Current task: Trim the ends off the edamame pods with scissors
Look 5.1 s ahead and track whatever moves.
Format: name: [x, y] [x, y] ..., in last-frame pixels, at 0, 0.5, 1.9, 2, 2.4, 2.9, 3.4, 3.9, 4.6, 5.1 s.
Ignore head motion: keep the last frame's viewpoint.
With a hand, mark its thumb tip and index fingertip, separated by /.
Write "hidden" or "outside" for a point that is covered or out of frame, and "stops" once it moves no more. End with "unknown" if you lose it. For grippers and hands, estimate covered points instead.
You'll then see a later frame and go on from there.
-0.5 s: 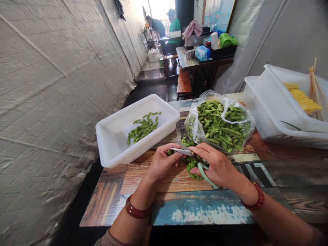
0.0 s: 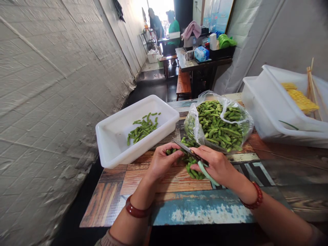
scissors with mint-green handles: [196, 157] [198, 151] [196, 155] [196, 155] [196, 155] [196, 155] [201, 150] [201, 150] [201, 151] [197, 155]
handful of green edamame pods: [172, 152] [170, 150] [172, 156] [173, 156] [175, 156] [175, 155] [171, 153] [185, 162] [174, 151] [171, 152]
left hand: [184, 151]/[183, 151] [177, 145]/[175, 144] [180, 145]/[178, 147] [181, 146]/[179, 147] [181, 147]/[180, 147] [182, 148]/[181, 147] [176, 142]/[177, 147] [196, 168]/[196, 166] [185, 150]/[184, 149] [181, 147]/[178, 147]
right hand: [193, 166]/[188, 151] [193, 161]/[192, 148] [192, 163]/[189, 147] [193, 163]/[189, 147] [193, 164]/[189, 147] [193, 164]/[188, 148] [195, 158]/[193, 144] [194, 158]/[193, 144] [194, 158]/[193, 144] [194, 165]/[190, 148]

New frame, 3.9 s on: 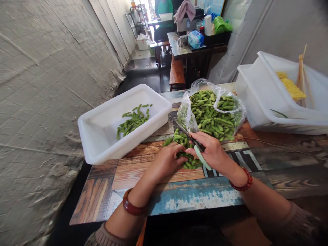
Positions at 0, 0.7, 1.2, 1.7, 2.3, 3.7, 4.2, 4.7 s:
scissors with mint-green handles: [194, 141] [193, 142] [190, 146] [188, 148] [189, 148] [188, 147] [196, 140] [205, 137]
handful of green edamame pods: [178, 154] [166, 144] [162, 145] [161, 144] [161, 144] [161, 145] [159, 146] [137, 121]
left hand: [188, 159]/[188, 158] [177, 142]/[176, 141] [172, 140]/[170, 139] [173, 142]/[171, 140] [174, 142]/[171, 144] [170, 139]/[167, 139] [165, 135]/[164, 138] [141, 108]/[135, 103]
right hand: [186, 150]/[185, 135] [187, 150]/[185, 136] [186, 156]/[182, 139] [186, 158]/[181, 140] [186, 156]/[180, 141] [186, 157]/[180, 140] [187, 150]/[187, 133] [196, 146]/[194, 129]

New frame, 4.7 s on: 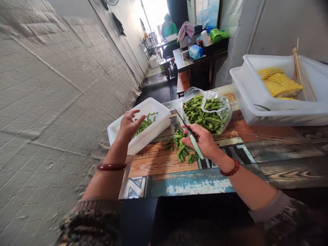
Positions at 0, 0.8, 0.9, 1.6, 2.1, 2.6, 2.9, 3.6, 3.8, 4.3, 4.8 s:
scissors with mint-green handles: [190, 132] [189, 134] [189, 133] [184, 140] [182, 144] stops
handful of green edamame pods: hidden hidden [181, 149] [166, 140] [161, 142] [162, 141] [163, 141] [159, 139] [160, 139] stops
left hand: [145, 115]/[142, 113] [182, 150]/[182, 150] [182, 149]/[181, 149] [169, 135]/[171, 136] [169, 138]/[172, 141] [169, 139]/[172, 141] [167, 137]/[169, 139] [164, 136]/[165, 137] [165, 136]/[166, 137] stops
right hand: [182, 139]/[181, 127] [181, 140]/[180, 130] [180, 141]/[179, 131] [181, 149]/[176, 134] [181, 154]/[174, 137] [179, 153]/[173, 137] [179, 150]/[175, 138] [181, 151]/[175, 137] [181, 152]/[175, 137] [180, 151]/[175, 138] [179, 149]/[176, 138]

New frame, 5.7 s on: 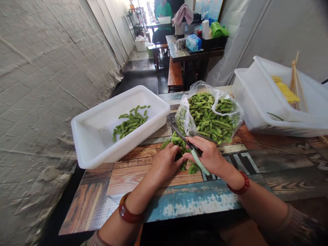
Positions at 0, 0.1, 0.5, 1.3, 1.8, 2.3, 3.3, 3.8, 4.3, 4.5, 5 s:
scissors with mint-green handles: [190, 146] [190, 145] [190, 149] [187, 152] [188, 154] [190, 148] [187, 150] [188, 150] [193, 143] stops
handful of green edamame pods: [179, 154] [178, 155] [164, 146] [162, 149] [162, 150] [163, 144] [164, 147] [167, 148] [172, 155] [173, 157] [169, 150]
left hand: [185, 158]/[182, 158] [186, 158]/[183, 159] [176, 146]/[172, 145] [177, 152]/[170, 149] [176, 153]/[170, 150] [168, 141]/[166, 138] [173, 146]/[168, 144] [172, 146]/[170, 142] [179, 160]/[178, 160] [179, 164]/[178, 161] [180, 157]/[177, 155]
right hand: [184, 154]/[182, 141] [184, 154]/[182, 141] [184, 158]/[182, 142] [182, 165]/[178, 145] [182, 167]/[178, 149] [183, 158]/[182, 143] [183, 161]/[180, 145] [184, 158]/[180, 143] [186, 153]/[186, 138] stops

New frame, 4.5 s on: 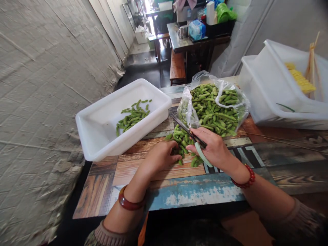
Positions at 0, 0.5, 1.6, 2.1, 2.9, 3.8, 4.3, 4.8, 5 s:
scissors with mint-green handles: [194, 137] [193, 137] [188, 145] stops
handful of green edamame pods: [175, 151] [170, 144] [161, 142] [161, 142] [160, 141] [162, 139] [161, 139] [162, 142] [162, 142]
left hand: [180, 157]/[179, 155] [181, 151]/[179, 149] [177, 144]/[169, 126] [175, 145]/[164, 118] [173, 140]/[172, 139] [173, 138]/[171, 138] [166, 132]/[165, 131] [169, 135]/[166, 135] [169, 135]/[166, 136]
right hand: [187, 147]/[186, 132] [186, 148]/[186, 134] [186, 156]/[181, 138] [185, 156]/[180, 140] [186, 155]/[181, 137] [185, 151]/[182, 138] stops

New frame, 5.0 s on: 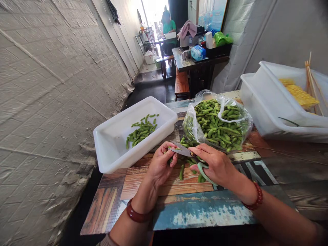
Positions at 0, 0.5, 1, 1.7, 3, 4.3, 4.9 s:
scissors with mint-green handles: [196, 157] [197, 154] [199, 151] [198, 154] [195, 159] [198, 153] [195, 158]
left hand: [177, 148]/[174, 149] [173, 145]/[171, 146] [180, 160]/[182, 159] [182, 153]/[178, 151] [184, 156]/[178, 155] [187, 160]/[182, 160] [183, 156]/[179, 153]

